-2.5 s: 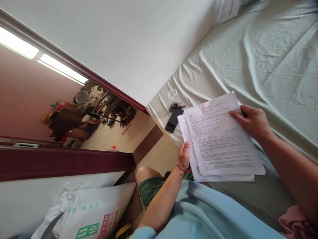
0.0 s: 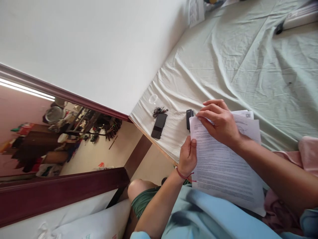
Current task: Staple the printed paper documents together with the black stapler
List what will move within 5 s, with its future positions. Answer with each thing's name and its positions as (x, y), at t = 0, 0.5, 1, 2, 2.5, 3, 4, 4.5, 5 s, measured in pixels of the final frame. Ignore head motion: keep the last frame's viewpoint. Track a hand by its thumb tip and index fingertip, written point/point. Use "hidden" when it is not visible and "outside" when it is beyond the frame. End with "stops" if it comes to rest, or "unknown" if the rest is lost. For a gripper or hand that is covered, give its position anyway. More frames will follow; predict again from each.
stack of printed paper documents: (226, 161) (227, 161) (224, 161) (217, 165) (222, 172) (225, 174) (218, 159) (222, 159) (218, 159)
left hand: (195, 138)/(198, 144) (196, 139)/(198, 144) (194, 141)/(197, 144) (187, 141)/(192, 144) (194, 141)/(197, 146) (195, 143)/(199, 148) (194, 132)/(194, 135) stops
right hand: (200, 116)/(195, 119) (200, 115)/(198, 118) (198, 117)/(195, 121) (207, 121)/(210, 127) (205, 125)/(212, 131) (198, 129)/(201, 135) (185, 112)/(189, 112) (182, 114)/(187, 112) (172, 107)/(177, 104)

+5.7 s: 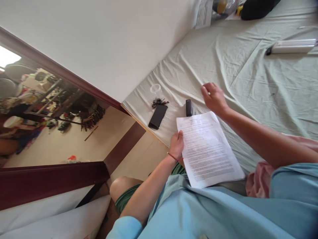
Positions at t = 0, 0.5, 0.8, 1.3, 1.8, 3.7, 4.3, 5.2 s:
stack of printed paper documents: (207, 149) (200, 142) (206, 135) (203, 130) (204, 126) (207, 128) (207, 126) (208, 130)
left hand: (184, 129)/(187, 134) (175, 130)/(180, 132) (177, 131)/(182, 133) (186, 137)/(187, 139) (188, 139)/(189, 137) (185, 139)/(181, 136) (180, 137)/(179, 136) (178, 137)/(179, 139)

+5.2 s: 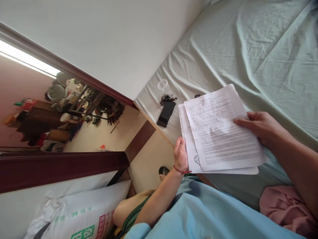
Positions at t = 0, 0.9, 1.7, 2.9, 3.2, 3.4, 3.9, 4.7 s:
stack of printed paper documents: (220, 131) (221, 133) (223, 130) (217, 126) (215, 129) (213, 130) (214, 131) (218, 129)
right hand: (231, 122)/(232, 121) (230, 124)/(230, 123) (233, 120)/(232, 119) (235, 115)/(239, 118) (233, 118)/(235, 122) (231, 120)/(234, 125) (233, 118)/(235, 124) (237, 116)/(238, 116)

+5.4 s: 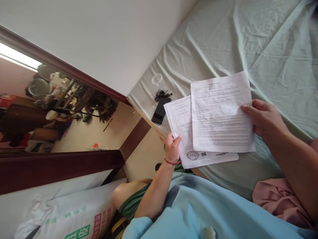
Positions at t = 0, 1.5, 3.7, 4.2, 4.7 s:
stack of printed paper documents: (215, 120) (213, 130) (202, 131) (216, 125) (217, 121)
left hand: (183, 134)/(180, 130) (176, 133)/(179, 131) (177, 133)/(180, 136) stops
right hand: (239, 108)/(244, 107) (224, 123)/(225, 120) (254, 98)/(256, 96) (246, 104)/(253, 95) (234, 110)/(233, 105)

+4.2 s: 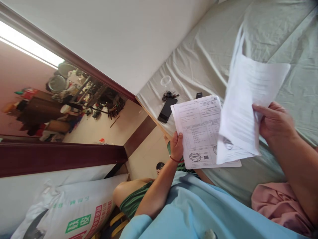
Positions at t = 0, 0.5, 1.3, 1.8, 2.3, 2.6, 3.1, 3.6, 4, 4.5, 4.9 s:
right hand: (249, 108)/(256, 100) (237, 113)/(237, 109) (230, 120)/(230, 116) (234, 116)/(235, 111) (233, 116)/(234, 111) (234, 115)/(234, 110) (231, 117)/(231, 115) stops

